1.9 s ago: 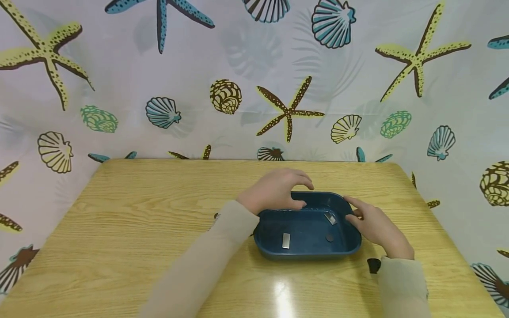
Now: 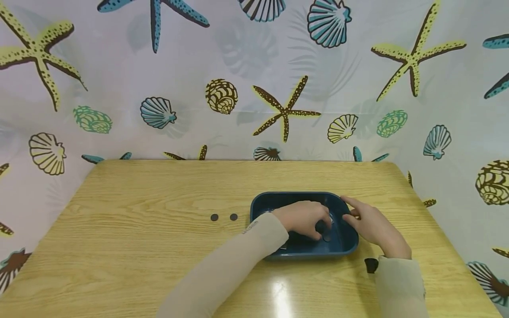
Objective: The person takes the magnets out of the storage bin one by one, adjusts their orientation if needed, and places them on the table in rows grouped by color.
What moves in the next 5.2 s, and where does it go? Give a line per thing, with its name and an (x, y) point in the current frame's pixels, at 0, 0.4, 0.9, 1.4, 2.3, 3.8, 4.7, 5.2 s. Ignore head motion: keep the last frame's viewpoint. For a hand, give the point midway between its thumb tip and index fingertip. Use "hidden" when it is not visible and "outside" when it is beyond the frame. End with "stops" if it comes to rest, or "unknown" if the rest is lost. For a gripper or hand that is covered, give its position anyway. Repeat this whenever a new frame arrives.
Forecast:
round black magnet: (327, 238) (327, 238) (326, 240) (326, 239) (322, 224) (280, 197) (243, 192) (224, 196)
left hand: (306, 225) (305, 230) (306, 233) (305, 232) (301, 218) (262, 195) (230, 193) (213, 195)

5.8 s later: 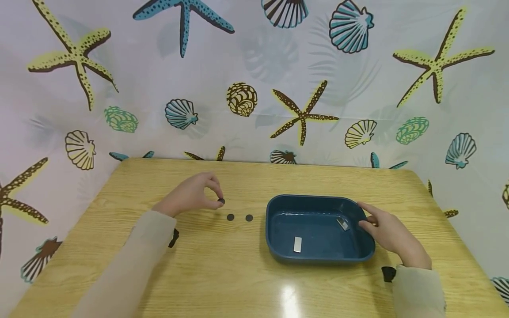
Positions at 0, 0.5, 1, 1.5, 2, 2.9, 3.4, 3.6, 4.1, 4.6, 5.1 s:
round black magnet: (221, 201) (212, 212) stops
left hand: (212, 199) (204, 210) (204, 212) (207, 210) (223, 202) (262, 199) (277, 209) (280, 213) (287, 223) (286, 232) (287, 235)

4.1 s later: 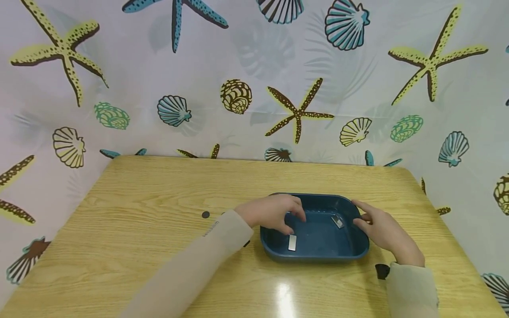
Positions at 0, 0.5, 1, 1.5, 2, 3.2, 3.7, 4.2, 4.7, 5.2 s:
rectangular silver magnet: (292, 242) (292, 242) (297, 240) (299, 240) (299, 238) (303, 227) (291, 210) (269, 200) (245, 199) (234, 211)
left hand: (282, 221) (281, 231) (282, 234) (283, 233) (281, 230) (282, 222) (273, 207) (254, 200) (232, 198) (222, 208)

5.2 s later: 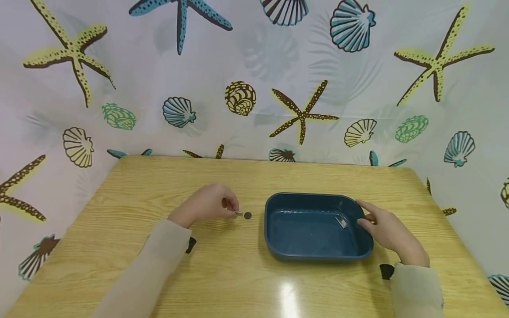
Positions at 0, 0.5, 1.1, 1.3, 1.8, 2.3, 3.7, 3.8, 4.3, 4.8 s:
rectangular silver magnet: (237, 214) (238, 230) (239, 234) stops
left hand: (225, 210) (226, 225) (228, 228) (230, 229) (230, 227) (231, 227) (269, 207) (274, 207) (300, 209) (313, 215)

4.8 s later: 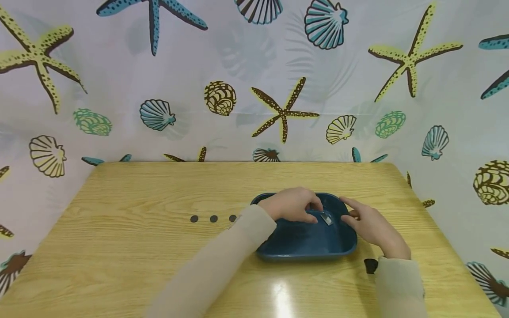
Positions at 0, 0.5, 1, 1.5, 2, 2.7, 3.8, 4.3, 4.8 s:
rectangular silver magnet: (327, 218) (327, 218) (327, 218) (326, 223) (321, 235) (320, 238) (319, 234) (317, 222) (310, 209)
left hand: (300, 211) (305, 217) (306, 217) (308, 221) (305, 228) (300, 230) (298, 229) (297, 218) (291, 208)

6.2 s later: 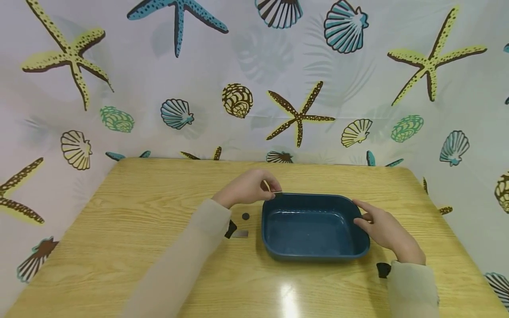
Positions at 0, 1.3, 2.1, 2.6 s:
rectangular silver magnet: (276, 193) (220, 207) (206, 225) (209, 230)
left hand: (262, 190) (211, 203) (202, 219) (203, 223)

